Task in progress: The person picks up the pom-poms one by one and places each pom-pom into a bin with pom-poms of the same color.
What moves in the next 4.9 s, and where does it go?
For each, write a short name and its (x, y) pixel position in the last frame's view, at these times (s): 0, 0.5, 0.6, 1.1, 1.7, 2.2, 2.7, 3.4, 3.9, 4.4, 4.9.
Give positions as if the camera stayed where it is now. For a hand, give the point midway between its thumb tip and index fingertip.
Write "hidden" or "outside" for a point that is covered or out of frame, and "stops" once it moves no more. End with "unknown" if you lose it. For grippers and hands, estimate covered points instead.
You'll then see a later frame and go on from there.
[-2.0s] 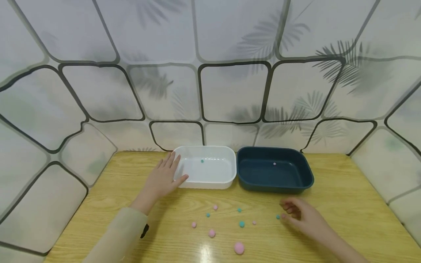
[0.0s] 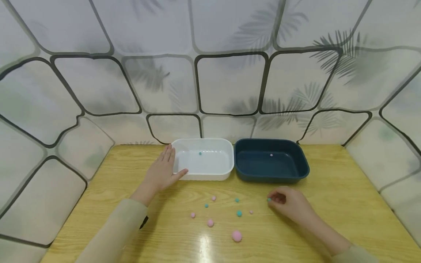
small teal pom-pom: (269, 200) (246, 175) (242, 170) (229, 156) (216, 155) (201, 155) stops
right hand: (267, 200) (246, 176) (242, 172) (228, 157) (216, 154) (216, 152) (223, 157) (238, 184) (237, 196) (236, 199) (236, 199)

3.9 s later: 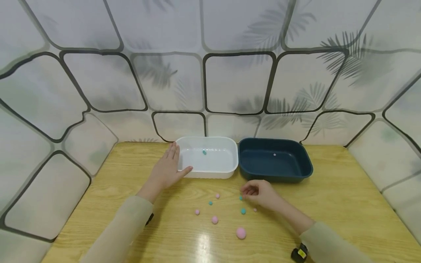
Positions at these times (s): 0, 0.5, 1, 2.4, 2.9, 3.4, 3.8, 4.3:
small teal pom-pom: (241, 197) (241, 198) (241, 197) (227, 151) (224, 147) (212, 159) stops
right hand: (241, 194) (240, 198) (240, 198) (225, 154) (221, 148) (220, 150) (221, 150) (230, 161)

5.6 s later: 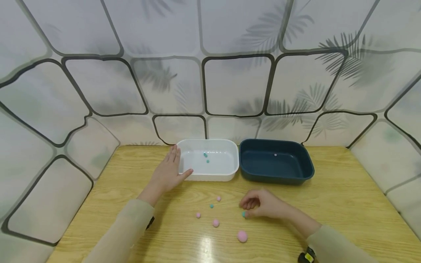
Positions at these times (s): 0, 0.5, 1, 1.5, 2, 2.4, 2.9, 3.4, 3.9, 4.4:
medium teal pom-pom: (244, 214) (244, 214) (244, 211) (239, 199) (235, 182) (227, 160) (224, 150) (211, 164) stops
right hand: (242, 210) (242, 214) (242, 212) (238, 199) (232, 182) (224, 160) (221, 150) (221, 152) (222, 153) (221, 171)

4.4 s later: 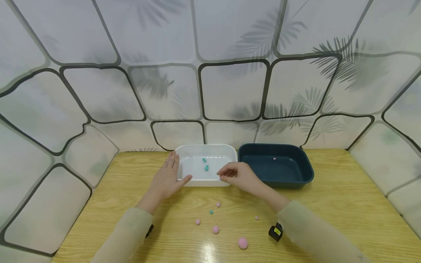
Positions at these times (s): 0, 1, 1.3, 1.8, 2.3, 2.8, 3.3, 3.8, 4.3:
small teal pom-pom: (211, 212) (211, 212) (211, 211) (210, 212) (211, 209) (213, 191) (214, 171) (217, 159) (218, 156)
right hand: (219, 176) (210, 210) (210, 212) (210, 213) (211, 210) (212, 192) (215, 173) (217, 159) (218, 156)

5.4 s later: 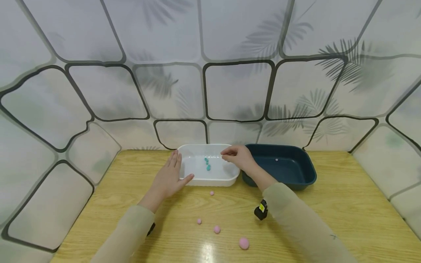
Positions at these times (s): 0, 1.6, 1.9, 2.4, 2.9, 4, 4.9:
right hand: (222, 155) (282, 158) (295, 157) (298, 163) (297, 165) unknown

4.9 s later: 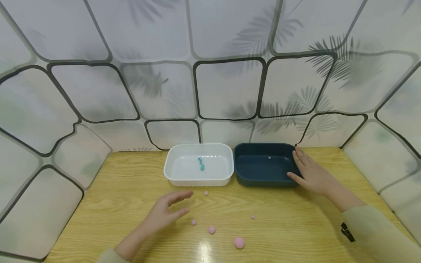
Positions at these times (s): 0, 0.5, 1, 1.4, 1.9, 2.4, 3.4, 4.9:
small pink pom-pom: (193, 222) (193, 222) (193, 222) (194, 221) (195, 221) (202, 214) (224, 173) (247, 157)
left hand: (191, 199) (195, 213) (196, 220) (197, 222) (197, 222) (204, 214) (226, 173) (248, 156)

